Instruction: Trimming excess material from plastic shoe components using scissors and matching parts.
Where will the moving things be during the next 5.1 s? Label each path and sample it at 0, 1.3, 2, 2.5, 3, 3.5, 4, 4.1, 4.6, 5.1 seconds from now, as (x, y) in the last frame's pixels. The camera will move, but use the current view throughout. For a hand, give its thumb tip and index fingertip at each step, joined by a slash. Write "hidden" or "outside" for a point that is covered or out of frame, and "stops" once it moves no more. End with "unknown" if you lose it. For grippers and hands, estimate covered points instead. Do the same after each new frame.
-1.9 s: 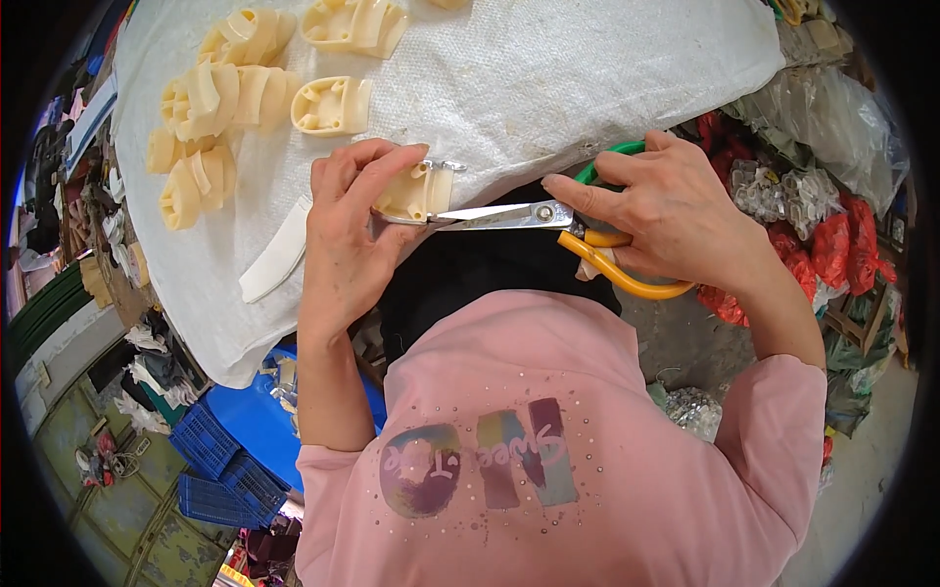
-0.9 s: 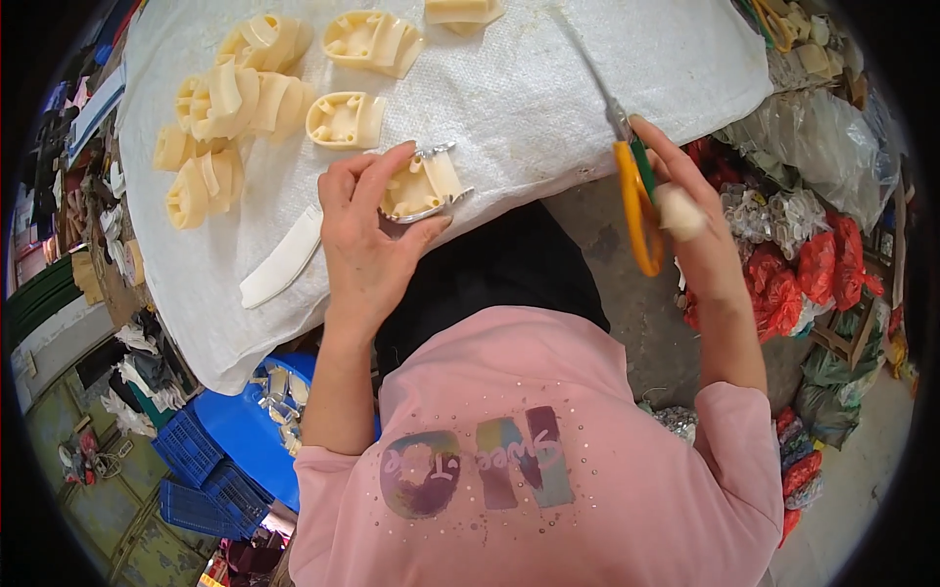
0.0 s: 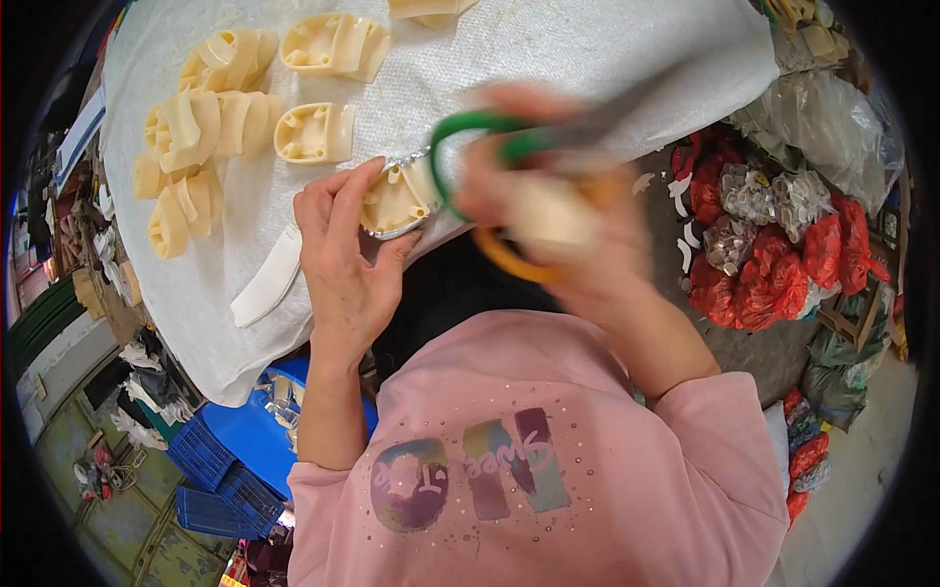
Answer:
scissors with green and yellow handles: (566, 139) (476, 48) (503, 113) (543, 91) outside outside stops
cream plastic heel with silver covering: (397, 198) (387, 192) (392, 185) (401, 183) (303, 268) (297, 456) hidden hidden hidden hidden
left hand: (395, 233)/(375, 164) (398, 230)/(370, 162) (396, 225)/(372, 159) (408, 221)/(382, 159) (330, 286)/(262, 266) (299, 448)/(291, 471) (328, 445)/(326, 466) (324, 444)/(320, 464) (250, 406)/(236, 409) (282, 334)/(259, 321)
right hand: (535, 184)/(490, 84) (449, 87)/(411, 40) (491, 138)/(445, 63) (507, 131)/(466, 63) (643, 5)/outside (639, 5)/outside (548, 18)/outside (532, 23)/outside (423, 153)/(367, 124) (310, 286)/(280, 272)

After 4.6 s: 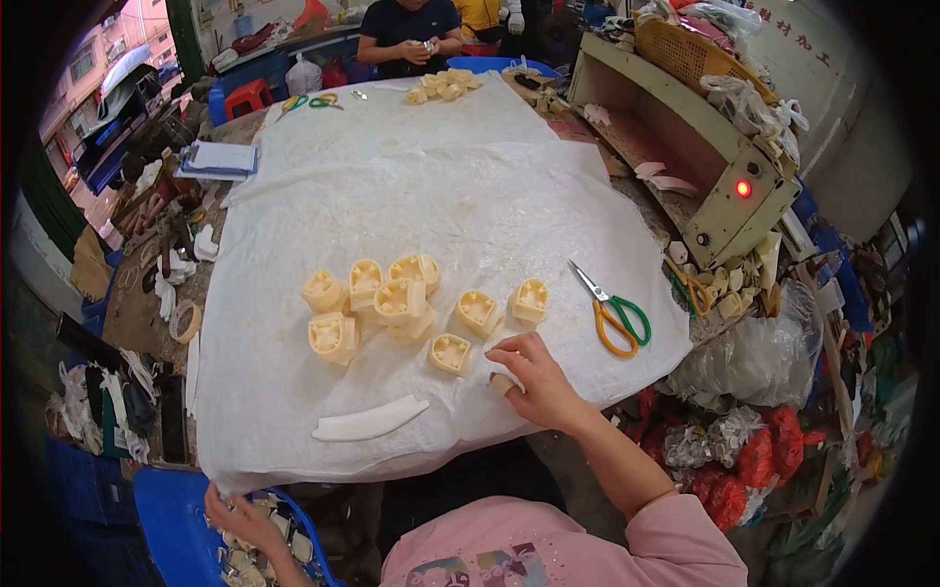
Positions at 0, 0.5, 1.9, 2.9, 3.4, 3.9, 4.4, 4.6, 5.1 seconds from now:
curved white-backed silver strip: (372, 421) (355, 416) (408, 351) (437, 399) (419, 403) stops
cream plastic heel: (530, 296) (530, 296) (530, 296) (530, 296) (530, 296) (533, 298) (549, 283) (560, 277) (607, 189)
left hand: (230, 496)/(211, 487) (333, 457)/(324, 437) (369, 444)/(369, 431) (420, 395)/(437, 378) (393, 397)/(424, 383) (405, 401)/(433, 383) (402, 405)/(429, 374) (397, 405)/(425, 376) (397, 407)/(428, 382)
right hand: (507, 383)/(492, 357) (392, 433)/(378, 413) (425, 379)/(420, 364) (483, 410)/(476, 375) (579, 158)/(598, 103) (548, 314)/(528, 277) (556, 289)/(557, 263) (568, 277)/(565, 260) (610, 207)/(606, 172)

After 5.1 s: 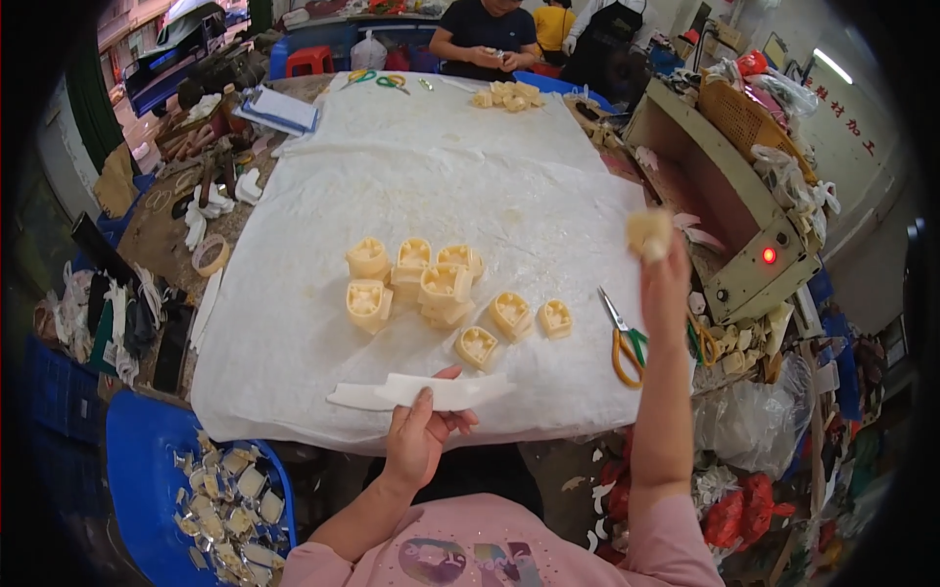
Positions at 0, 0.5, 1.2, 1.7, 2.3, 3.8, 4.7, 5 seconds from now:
curved white-backed silver strip: (444, 392) (450, 389) (455, 395) (447, 397) (445, 400) (443, 410) (461, 418) (467, 420)
cream plastic heel: (649, 232) (570, 352) (564, 371) (572, 374) (538, 394) (480, 426) stops
left hand: (423, 387)/(454, 371) (431, 385)/(456, 369) (435, 390)/(461, 378) (431, 394)/(449, 378) (422, 395)/(442, 381) (441, 406)/(466, 385) (450, 414)/(462, 408) (460, 414)/(471, 411)
right hand: (649, 248)/(650, 217) (576, 359)/(582, 332) (569, 387)/(573, 356) (570, 385)/(591, 358) (532, 407)/(553, 375) (490, 425)/(500, 412) (499, 440)/(483, 429) (498, 442)/(490, 434)

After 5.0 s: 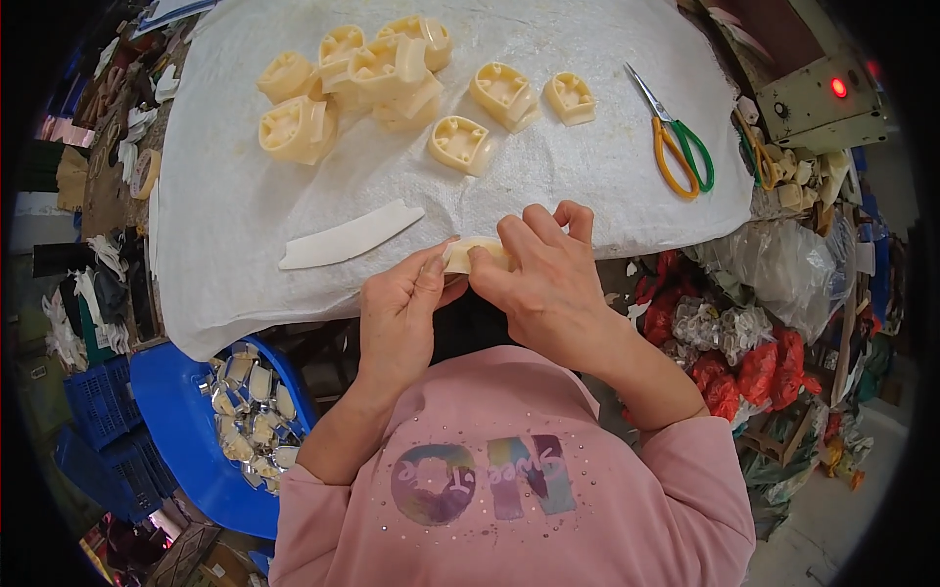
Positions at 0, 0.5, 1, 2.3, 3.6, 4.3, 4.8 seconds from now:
curved white-backed silver strip: (452, 257) (458, 261) (461, 269) (474, 289) (520, 258) (509, 256) (505, 253)
cream plastic heel: (477, 257) (482, 258) (479, 284) (501, 308) (499, 281) (496, 276) (506, 279)
left hand: (437, 252)/(459, 242) (436, 272)/(445, 226) (465, 276)/(498, 263) (488, 299)/(465, 303) (486, 308)/(486, 311) (480, 300)/(472, 291) (487, 303)/(491, 300)
right hand: (502, 284)/(487, 275) (500, 278)/(480, 262) (499, 308)/(484, 297) (526, 312)/(486, 297) (575, 278)/(541, 260) (551, 241)/(520, 215) (510, 288)/(485, 218)

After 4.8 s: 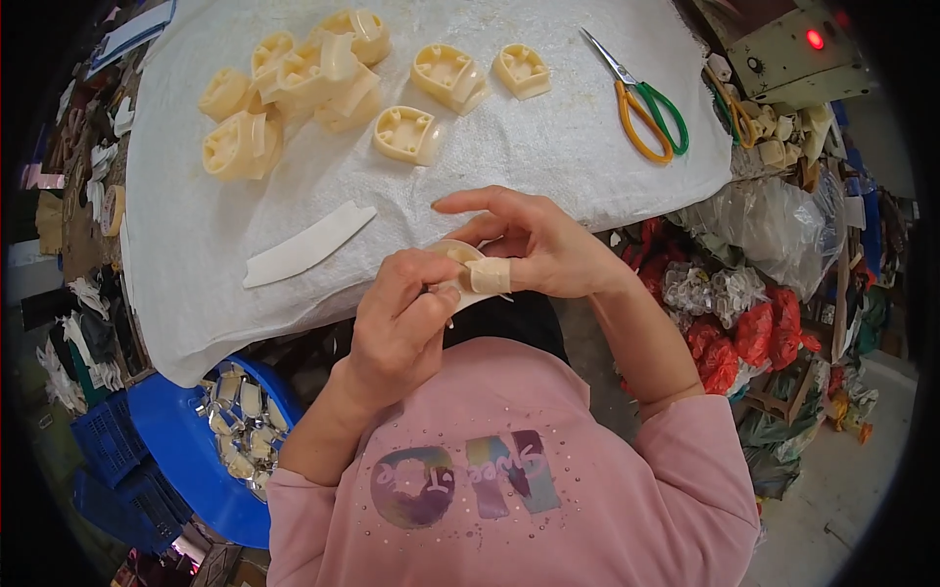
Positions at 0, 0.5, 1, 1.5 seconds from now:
curved white-backed silver strip: (460, 245) (470, 248) (446, 264) (484, 252)
left hand: (448, 299)/(449, 298) (454, 278)/(441, 269) (472, 274)/(449, 254) (453, 269)/(438, 262)
right hand: (467, 282)/(436, 210) (476, 261)/(466, 235) (476, 244)/(492, 241) (499, 221)/(478, 205)

